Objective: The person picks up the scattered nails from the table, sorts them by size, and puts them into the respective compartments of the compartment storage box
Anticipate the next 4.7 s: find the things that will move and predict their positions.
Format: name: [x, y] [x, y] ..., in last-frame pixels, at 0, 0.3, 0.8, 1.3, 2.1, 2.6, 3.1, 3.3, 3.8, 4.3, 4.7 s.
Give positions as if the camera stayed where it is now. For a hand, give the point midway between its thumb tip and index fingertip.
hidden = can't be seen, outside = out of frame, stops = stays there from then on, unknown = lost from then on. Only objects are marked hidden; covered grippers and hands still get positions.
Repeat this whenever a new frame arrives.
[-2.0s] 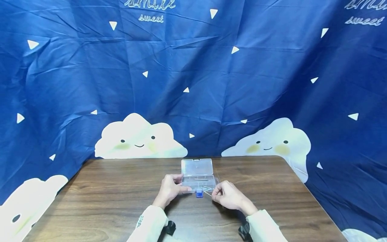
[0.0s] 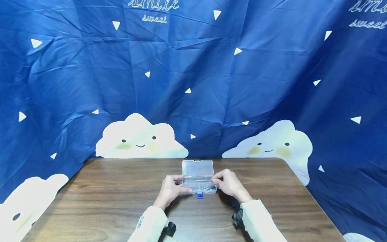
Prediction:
silver metal nail: hidden hidden hidden [230, 209] [225, 199] [221, 192] [214, 185] [213, 183] [207, 182] [205, 181] hidden
right hand: [217, 181] [220, 185] [228, 195] [237, 208] [236, 200] [230, 192] [223, 184] [222, 182] [217, 183] stops

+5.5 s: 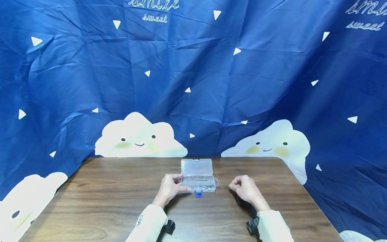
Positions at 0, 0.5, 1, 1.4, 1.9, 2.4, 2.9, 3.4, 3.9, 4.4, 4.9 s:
silver metal nail: hidden hidden [236, 194] [235, 189] [233, 186] [227, 185] [219, 184] [211, 181] [204, 180] [201, 180] hidden
right hand: [235, 186] [241, 196] [244, 198] [245, 194] [243, 187] [235, 183] [226, 182] [219, 181] [215, 181] [213, 181] [220, 180]

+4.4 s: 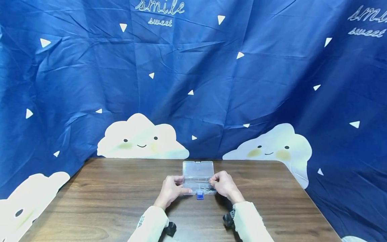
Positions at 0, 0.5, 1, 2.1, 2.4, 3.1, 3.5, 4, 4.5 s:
short silver nail: hidden hidden hidden [254, 192] [254, 192] [247, 189] [240, 187] [230, 183] [222, 181]
right hand: [215, 183] [222, 182] [236, 185] [257, 191] [257, 192] [254, 188] [247, 185] [237, 181] [230, 180]

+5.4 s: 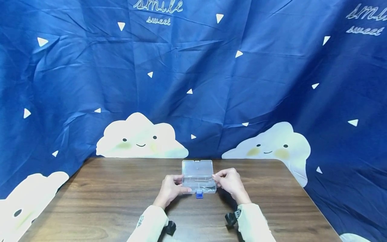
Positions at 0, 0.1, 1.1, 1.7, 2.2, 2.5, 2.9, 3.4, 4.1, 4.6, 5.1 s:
short silver nail: [211, 177] [209, 179] [194, 182] hidden hidden hidden hidden hidden hidden hidden hidden
right hand: [218, 178] [217, 178] [201, 181] [198, 183] [207, 184] [217, 184] [226, 185] [239, 189] [256, 202] [257, 205] unknown

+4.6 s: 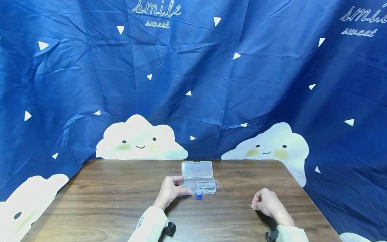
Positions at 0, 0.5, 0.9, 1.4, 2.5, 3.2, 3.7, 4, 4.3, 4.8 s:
short silver nail: [250, 205] [249, 200] [248, 196] [238, 191] [211, 181] [193, 178] [191, 180] hidden hidden hidden

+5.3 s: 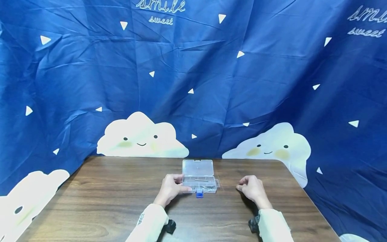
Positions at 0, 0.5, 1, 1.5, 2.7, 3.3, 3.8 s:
thin silver nail: hidden hidden [244, 186] [238, 185] [215, 179] [197, 179] [191, 181]
right hand: [243, 185] [249, 186] [249, 187] [248, 184] [224, 178] [205, 179] [199, 181]

